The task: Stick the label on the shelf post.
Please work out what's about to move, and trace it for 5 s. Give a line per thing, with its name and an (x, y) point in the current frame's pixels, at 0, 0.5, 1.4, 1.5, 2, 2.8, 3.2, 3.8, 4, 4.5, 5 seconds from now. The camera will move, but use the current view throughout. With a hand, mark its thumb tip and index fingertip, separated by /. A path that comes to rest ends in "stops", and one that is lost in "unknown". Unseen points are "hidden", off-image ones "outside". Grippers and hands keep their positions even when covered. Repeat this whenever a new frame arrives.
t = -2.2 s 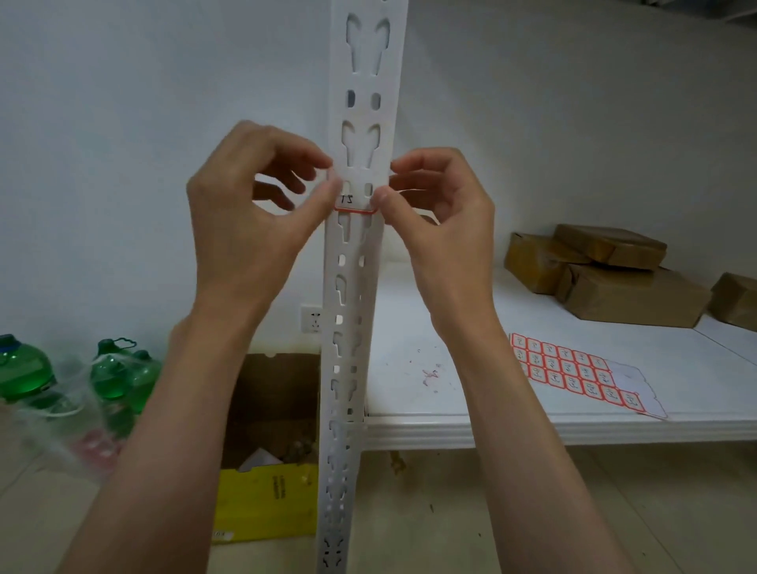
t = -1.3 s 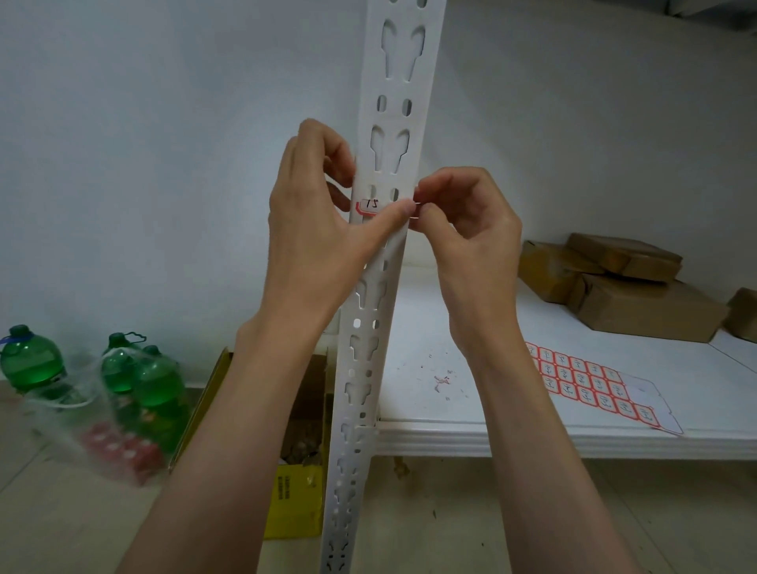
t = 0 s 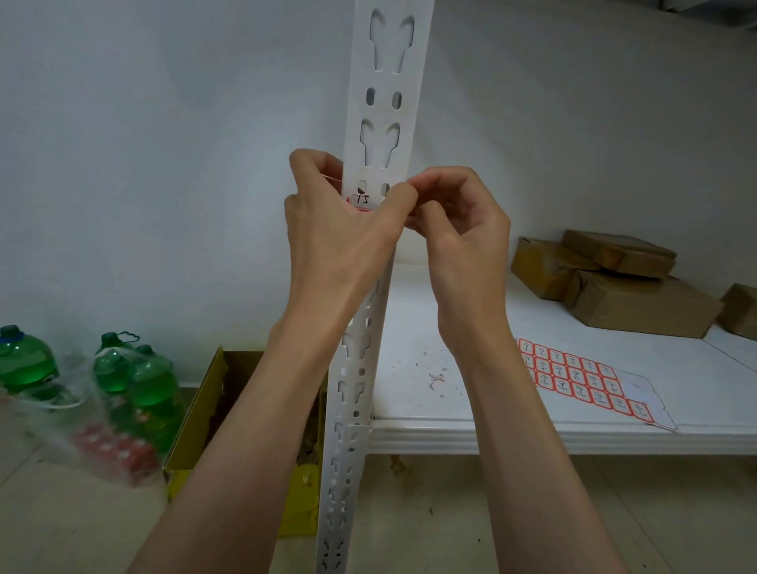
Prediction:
left hand: (411, 180)/(355, 167) (387, 188)/(376, 173) (391, 208)/(362, 159) (389, 208)/(361, 151) (385, 204)/(364, 151) (372, 202)/(337, 168) (378, 202)/(341, 172) (381, 198)/(343, 174) (382, 197)/(343, 173) (379, 197)/(341, 176) (374, 200)/(340, 177)
right hand: (426, 209)/(411, 187) (424, 211)/(408, 191) (396, 208)/(399, 200) (390, 213)/(395, 199) (386, 205)/(395, 198) (396, 199)/(403, 196) (394, 216)/(403, 205) (387, 205)/(393, 205) (394, 209)/(401, 204) (386, 205)/(393, 207) (394, 213)/(398, 219)

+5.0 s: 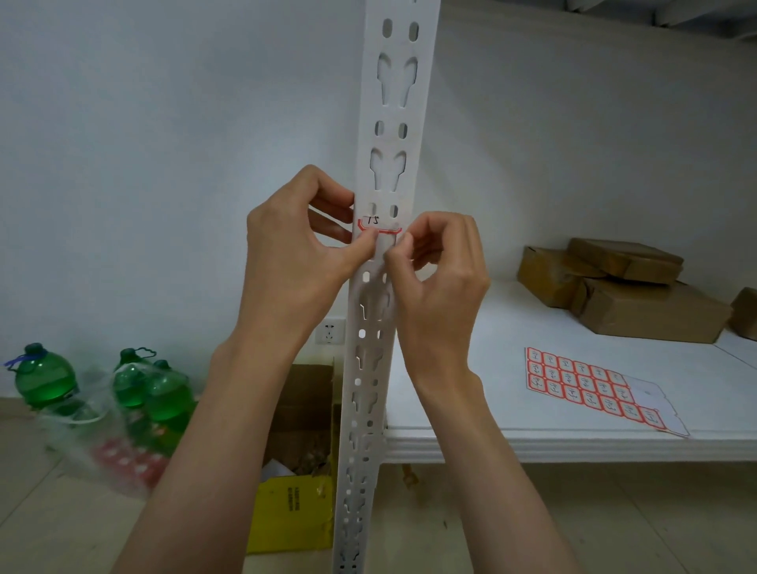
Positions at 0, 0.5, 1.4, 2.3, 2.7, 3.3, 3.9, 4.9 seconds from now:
left hand: (384, 221)/(352, 201) (397, 223)/(356, 188) (396, 224)/(384, 212) (436, 227)/(427, 215) (365, 179)/(364, 180) (354, 206)/(349, 197) (352, 218)/(348, 213) (407, 213)/(367, 181)
right hand: (402, 232)/(407, 237) (448, 221)/(444, 213) (439, 225)/(433, 223) (447, 243)/(433, 239) (465, 327)/(455, 319) (407, 219)/(410, 214) (398, 236)/(408, 224) (440, 239)/(434, 222)

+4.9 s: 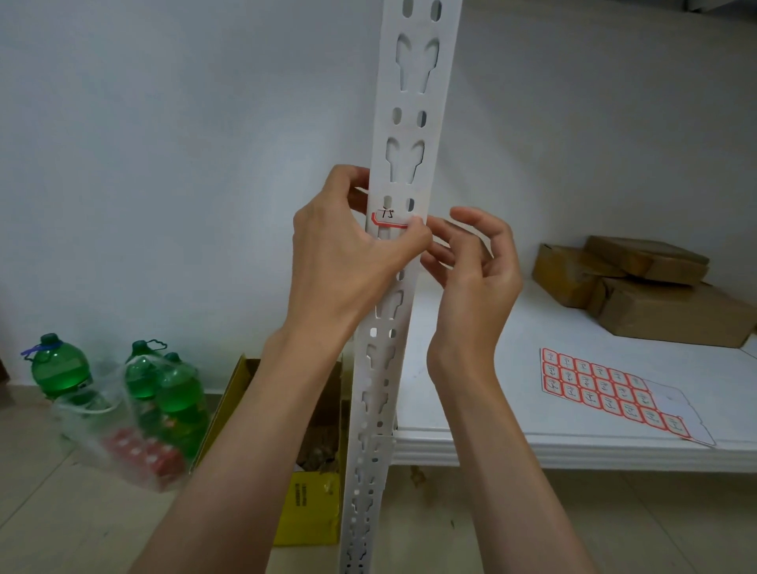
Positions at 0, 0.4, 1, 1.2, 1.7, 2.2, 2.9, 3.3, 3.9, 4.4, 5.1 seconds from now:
left hand: (423, 206)/(381, 172) (419, 204)/(379, 173) (424, 209)/(382, 177) (428, 207)/(383, 176) (434, 204)/(387, 181) (422, 200)/(393, 181) (411, 195)/(389, 177) (431, 202)/(393, 177) (425, 203)/(393, 180) (428, 207)/(392, 183) (409, 197)/(390, 182)
right hand: (457, 235)/(451, 216) (454, 239)/(439, 226) (453, 239)/(432, 230) (453, 239)/(431, 231) (450, 237)/(429, 231) (449, 241)/(429, 233) (450, 240)/(426, 233) (449, 241)/(428, 234) (447, 243)/(425, 234) (446, 244)/(425, 234) (445, 238)/(431, 226)

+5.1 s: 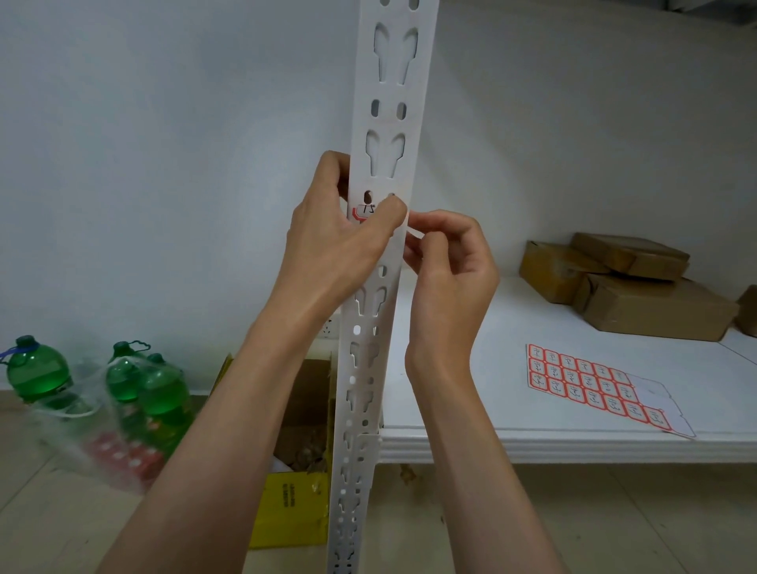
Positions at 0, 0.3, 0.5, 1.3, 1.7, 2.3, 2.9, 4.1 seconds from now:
small red-bordered white label: (365, 212) (371, 212) (369, 211) (372, 212) (372, 212) (382, 211) (382, 211) (371, 213)
left hand: (391, 191)/(373, 177) (379, 217)/(367, 171) (378, 218)/(364, 170) (379, 218)/(361, 168) (384, 205)/(356, 150) (367, 157)/(371, 144) (434, 181)/(424, 184) (405, 201)/(377, 183)
right hand: (429, 234)/(414, 221) (389, 223)/(400, 210) (388, 223)/(401, 207) (397, 218)/(406, 218) (422, 219)/(433, 226) (431, 209)/(425, 202) (450, 211)/(432, 197) (430, 222)/(411, 209)

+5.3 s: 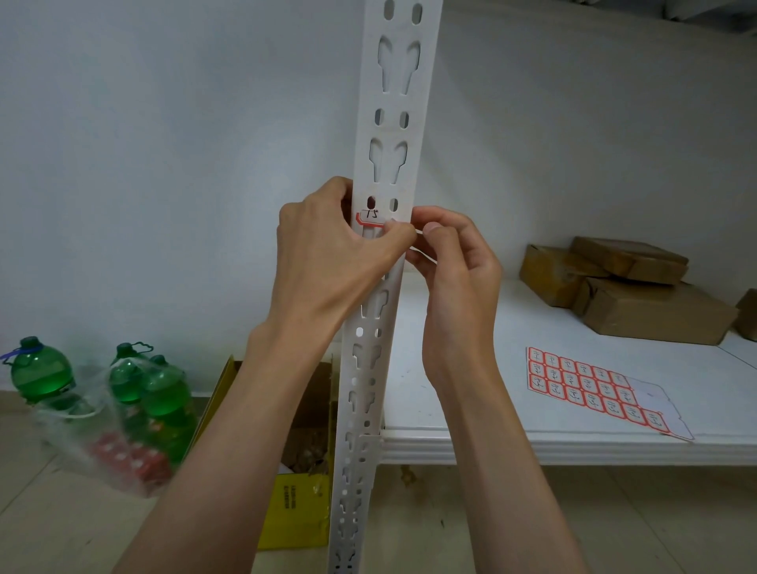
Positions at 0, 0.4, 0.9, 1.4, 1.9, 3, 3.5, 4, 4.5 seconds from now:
left hand: (396, 213)/(366, 193) (394, 221)/(377, 190) (399, 219)/(349, 141) (392, 208)/(372, 203) (386, 206)/(376, 221) (383, 213)/(378, 218) (353, 182)/(359, 186) (477, 240)/(468, 230) (440, 351)/(461, 342)
right hand: (429, 228)/(411, 217) (428, 228)/(417, 215) (414, 221)/(398, 209) (408, 223)/(384, 211) (406, 222)/(385, 212) (407, 229)/(388, 212) (428, 219)/(416, 203) (472, 246)/(451, 243) (517, 316)/(506, 311)

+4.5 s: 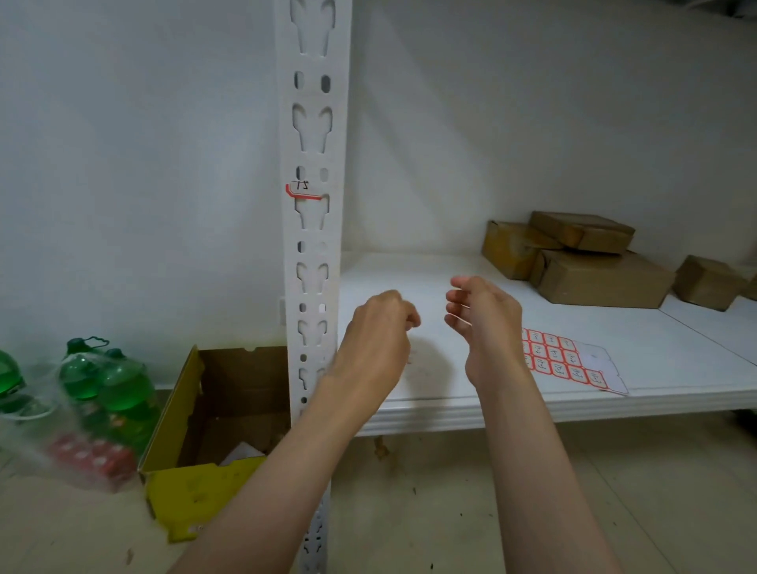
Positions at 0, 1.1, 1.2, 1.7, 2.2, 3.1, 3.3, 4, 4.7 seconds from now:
left hand: (393, 325)/(414, 315) (428, 220)/(427, 234) (429, 178)/(424, 186) (266, 159)/(275, 130) (258, 195)/(310, 181) (263, 192)/(310, 178) (259, 197)/(312, 189) (261, 195)/(308, 181) (263, 193)/(310, 182)
right hand: (464, 286)/(453, 282) (440, 207)/(436, 199) (428, 188)/(424, 186) (306, 168)/(342, 135) (281, 176)/(299, 169) (288, 174)/(306, 166) (284, 172)/(309, 164) (290, 169)/(306, 166) (296, 175)/(303, 168)

